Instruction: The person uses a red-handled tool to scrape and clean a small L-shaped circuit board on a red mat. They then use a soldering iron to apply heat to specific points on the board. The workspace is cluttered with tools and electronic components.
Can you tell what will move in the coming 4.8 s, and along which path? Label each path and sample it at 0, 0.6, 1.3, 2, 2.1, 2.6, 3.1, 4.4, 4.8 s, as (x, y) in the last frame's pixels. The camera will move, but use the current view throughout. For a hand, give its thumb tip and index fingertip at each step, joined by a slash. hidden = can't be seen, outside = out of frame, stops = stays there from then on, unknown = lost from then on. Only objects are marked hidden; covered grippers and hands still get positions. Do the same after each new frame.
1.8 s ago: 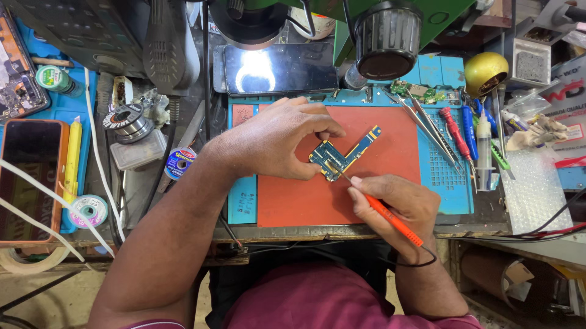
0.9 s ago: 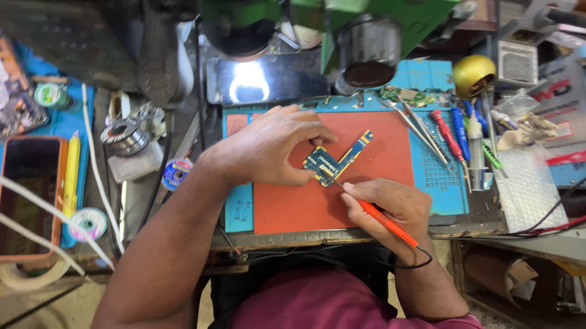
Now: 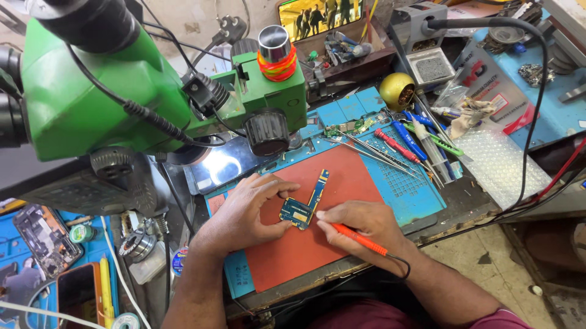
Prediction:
red-handled soldering tool: (353, 236) (349, 231) (368, 234) (366, 230) (364, 232) (375, 228) (376, 229) (366, 225) (367, 227)
left hand: (285, 225)/(295, 187) (284, 224)/(294, 183) (289, 223)/(296, 168) (292, 229)/(298, 175) (293, 227)/(299, 173) (291, 224)/(296, 166) (289, 222)/(298, 167) (284, 222)/(292, 169) (285, 222)/(293, 169)
right hand: (325, 228)/(323, 215) (325, 226)/(322, 212) (337, 226)/(336, 216) (337, 225)/(336, 214) (335, 227)/(334, 215) (345, 225)/(342, 215) (346, 228)/(344, 216) (338, 221)/(336, 212) (337, 225)/(335, 213)

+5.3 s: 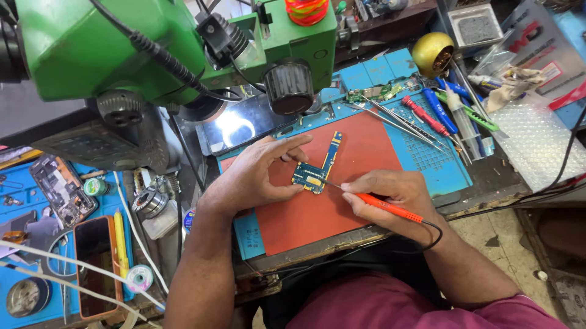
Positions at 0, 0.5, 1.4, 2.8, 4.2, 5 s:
red-handled soldering tool: (381, 205) (380, 200) (368, 207) (358, 199) (361, 198) (352, 201)
right hand: (352, 199)/(349, 187) (352, 197)/(349, 184) (342, 205)/(335, 190) (334, 199)/(327, 186) (339, 198)/(331, 181) (329, 203)/(321, 188)

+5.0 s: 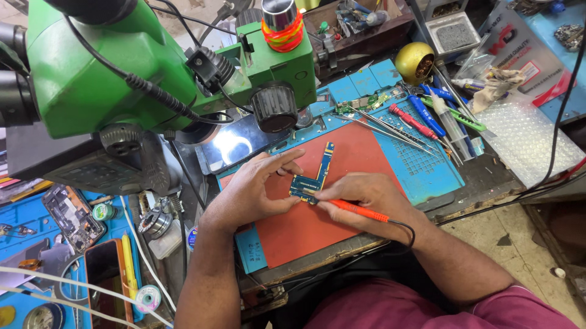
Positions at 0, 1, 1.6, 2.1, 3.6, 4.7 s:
L-shaped blue circuit board: (309, 186) (311, 185) (311, 183) (310, 182) (317, 179) (318, 178)
red-handled soldering tool: (352, 208) (356, 199) (353, 201) (378, 209) (383, 211) (375, 216)
left hand: (294, 201)/(303, 150) (297, 199)/(309, 146) (298, 199)/(307, 146) (314, 206)/(309, 151) (306, 185)/(313, 170) (298, 192)/(315, 165)
right hand: (330, 212)/(321, 198) (332, 201)/(325, 187) (330, 204)/(321, 189) (346, 202)/(342, 187) (351, 208)/(347, 196) (344, 211)/(340, 199)

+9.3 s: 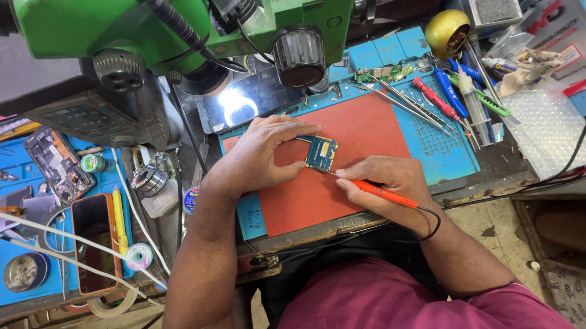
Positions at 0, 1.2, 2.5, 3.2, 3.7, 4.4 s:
red-handled soldering tool: (376, 192) (391, 190) (388, 190) (408, 178) (398, 179) (388, 185)
left hand: (301, 167)/(320, 131) (301, 166)/(321, 129) (301, 167)/(322, 130) (307, 167)/(312, 121) (318, 158)/(310, 109) (293, 165)/(320, 121)
right hand: (346, 187)/(343, 173) (355, 182)/(354, 172) (354, 180)/(351, 171) (380, 152)/(371, 149) (372, 155)/(364, 151) (365, 167)/(360, 157)

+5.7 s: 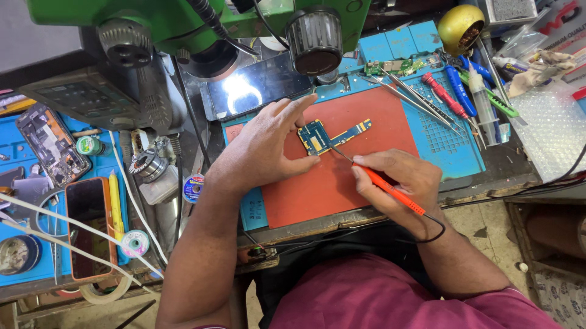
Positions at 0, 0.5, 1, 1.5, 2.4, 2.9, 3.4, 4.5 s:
red-handled soldering tool: (385, 186) (386, 188) (388, 187) (379, 191) stops
left hand: (316, 163)/(314, 93) (321, 164)/(311, 91) (321, 165)/(310, 92) (316, 168)/(306, 94) stops
right hand: (357, 171)/(359, 157) (357, 171)/(358, 161) (360, 168)/(360, 158) (350, 175)/(353, 165) (351, 171)/(354, 161) (350, 172)/(353, 162) stops

